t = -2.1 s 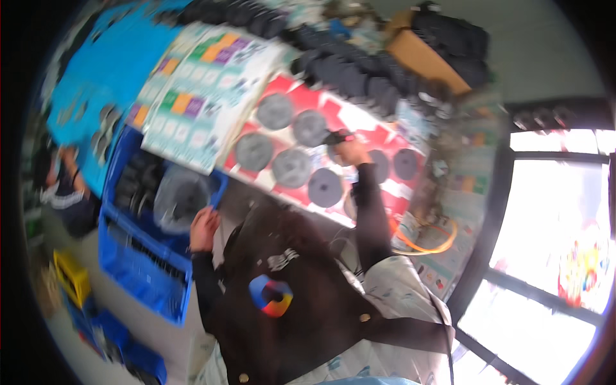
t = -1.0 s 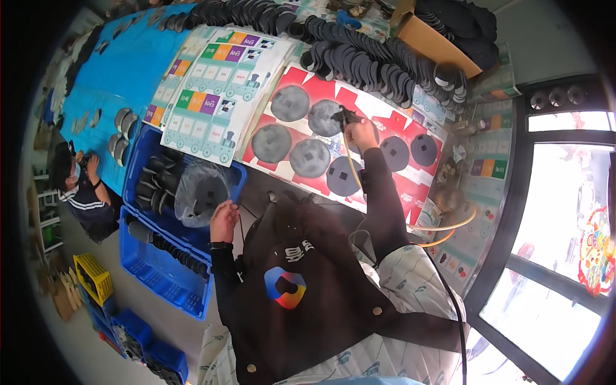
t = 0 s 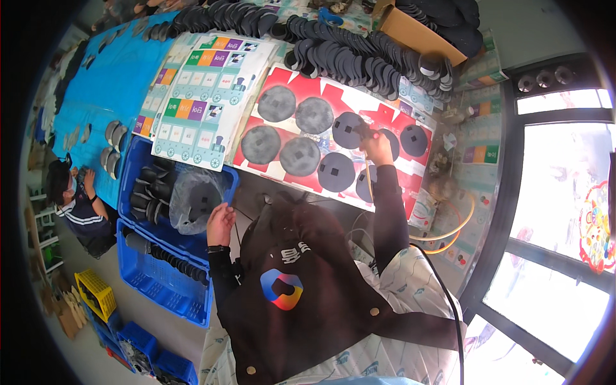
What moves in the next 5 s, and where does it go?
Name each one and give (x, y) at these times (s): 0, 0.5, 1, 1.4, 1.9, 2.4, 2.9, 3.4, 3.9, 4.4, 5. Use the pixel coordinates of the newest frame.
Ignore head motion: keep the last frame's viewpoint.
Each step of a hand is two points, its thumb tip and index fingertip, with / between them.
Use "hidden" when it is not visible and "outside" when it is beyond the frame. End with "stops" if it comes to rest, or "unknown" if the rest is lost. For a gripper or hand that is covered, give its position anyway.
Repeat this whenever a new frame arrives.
black spray gun with hose: (366, 132) (369, 137) (373, 127) (363, 126) (370, 127) (372, 127) (372, 133) (366, 129) (368, 137) (372, 137) (372, 164)
left hand: (222, 209)/(225, 205) (228, 202)/(231, 198) (227, 201)/(231, 197) (228, 201)/(231, 197) (226, 200)/(230, 196) (246, 201)/(250, 199) (275, 237)/(280, 233) unknown
right hand: (366, 138)/(364, 140) (370, 144)/(369, 145) (373, 133)/(375, 132) (367, 131)/(365, 131) (372, 135)/(373, 132) (376, 137)/(369, 133) (379, 144)/(371, 138) (368, 138)/(363, 138) (374, 148)/(366, 143) (377, 149)/(368, 141) (372, 182)/(366, 177)

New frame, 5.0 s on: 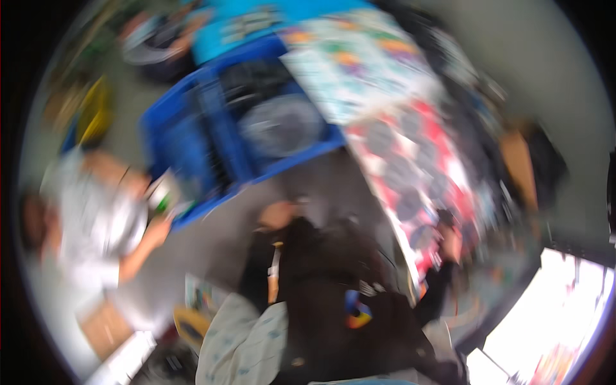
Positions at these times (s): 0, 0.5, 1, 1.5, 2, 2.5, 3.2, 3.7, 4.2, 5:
black spray gun with hose: (446, 221) (460, 208) (461, 210) (450, 207) (444, 206) (449, 221) (422, 228) (430, 225) stops
left hand: (294, 209)/(291, 210) (282, 192)/(278, 190) (307, 194)/(304, 193) (320, 197)/(317, 194) (323, 205)/(319, 202) (324, 204)/(319, 202) (293, 199)/(290, 197) (278, 205)/(238, 186) (281, 200)/(300, 180) (289, 195)/(290, 193)
right hand: (435, 233)/(433, 227) (452, 216)/(451, 214) (458, 215)/(457, 213) (447, 211)/(448, 208) (445, 213)/(443, 210) (447, 229)/(445, 226) (422, 232)/(422, 228) (426, 232)/(424, 228) (428, 235)/(424, 230) (428, 239)/(429, 235)

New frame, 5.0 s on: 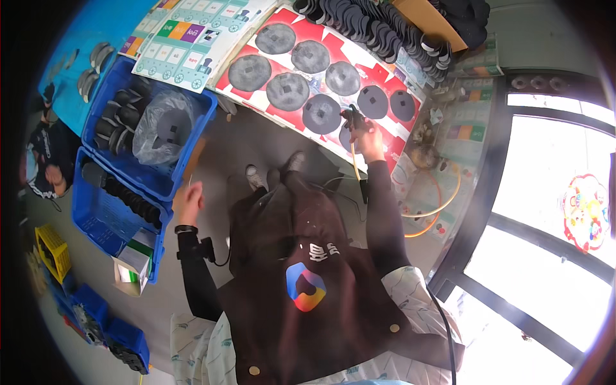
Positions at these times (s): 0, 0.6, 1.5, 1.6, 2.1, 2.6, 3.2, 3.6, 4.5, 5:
black spray gun with hose: (354, 119) (354, 123) (349, 116) (349, 118) (358, 121) (362, 118) (347, 113) (352, 126) (386, 135) (391, 156)
white and green mask packet: (128, 273) (128, 273) (128, 273) (128, 273) (128, 273) (131, 276) (120, 325) (106, 308) (122, 213) (277, 101)
left hand: (199, 188)/(201, 184) (230, 214)/(229, 211) (102, 254)/(112, 262) (136, 221)/(147, 229) (130, 270)/(130, 269) (126, 286)/(124, 283) (124, 336)/(120, 336) (114, 320)/(102, 320) (107, 258)/(104, 222) (237, 122)/(244, 98)
right hand: (356, 135)/(356, 130) (354, 129)/(347, 120) (353, 123)/(345, 114) (355, 124)/(347, 117) (366, 130)/(359, 125) (371, 126)/(364, 122) (359, 119)/(352, 112) (362, 133)/(352, 124) (383, 142)/(384, 135) (385, 148)/(397, 146)

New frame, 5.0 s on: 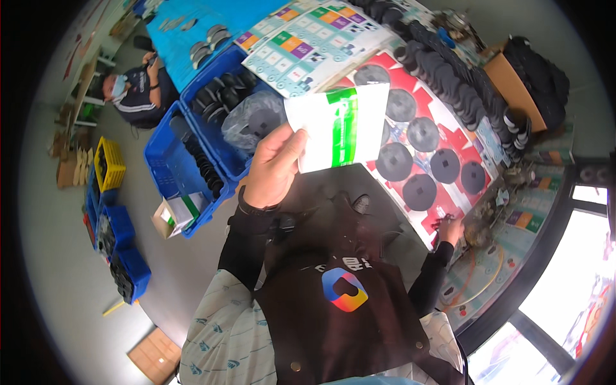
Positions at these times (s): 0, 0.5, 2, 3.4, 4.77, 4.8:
white and green mask packet: (339, 128) (336, 169) (318, 189) (336, 195) (292, 170) (291, 168)
left hand: (300, 132)/(313, 116) (275, 132)/(307, 119) (314, 202)/(300, 163) (318, 220)/(315, 214) (285, 162)/(280, 156) (281, 157)/(277, 152)
right hand: (442, 214)/(455, 215) (380, 173)/(366, 168) (351, 177)/(362, 167) (361, 230)/(348, 220) (358, 264)/(361, 263) (349, 271)/(356, 270)

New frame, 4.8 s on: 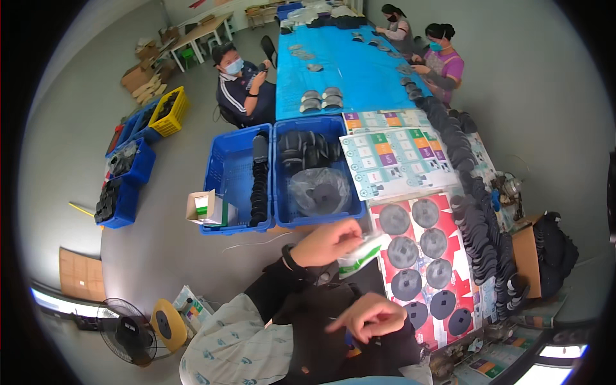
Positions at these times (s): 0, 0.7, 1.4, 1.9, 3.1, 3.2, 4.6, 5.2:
white and green mask packet: (362, 254) (362, 268) (356, 283) (309, 242) (189, 202) (196, 203) (199, 204) (205, 203)
left hand: (361, 243)/(359, 238) (356, 246)/(355, 235) (342, 266)/(351, 257) (303, 231)/(295, 217) (174, 207)/(176, 203) (187, 205)/(185, 202) (203, 215)/(195, 212) (205, 207)/(202, 205)
right hand: (371, 335)/(373, 337) (372, 244)/(371, 243) (384, 261)/(381, 259) (349, 235)/(344, 204) (284, 201)/(284, 203) (271, 220)/(273, 228) (209, 210)/(201, 170) (252, 199)/(249, 175)

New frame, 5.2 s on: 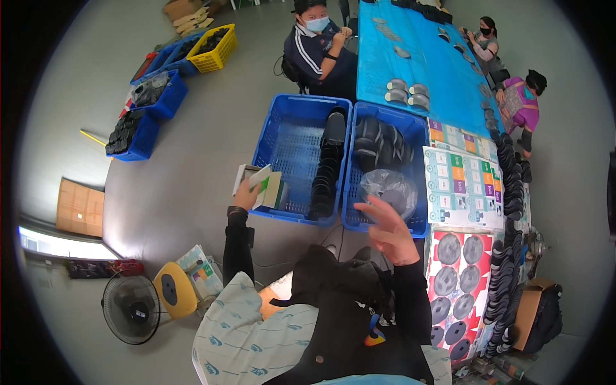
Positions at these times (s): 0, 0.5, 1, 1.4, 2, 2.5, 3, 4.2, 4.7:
black spray gun with hose: hidden hidden hidden (428, 367) (423, 365) (423, 370) (442, 334) (439, 331) (442, 336)
left hand: (258, 184)/(253, 179) (249, 179)/(244, 176) (361, 196)/(360, 202) outside (349, 274)/(345, 270) (334, 276)/(329, 274) (365, 266)/(360, 264) (340, 261)/(337, 261) (332, 262)/(328, 264)
right hand: (374, 233)/(370, 196) (414, 252)/(414, 233) (442, 343)/(446, 337) (440, 361)/(440, 358) (417, 364)/(430, 366) (415, 368)/(422, 374) (436, 339)/(437, 335) (434, 338)/(435, 334) (441, 340)/(442, 337)

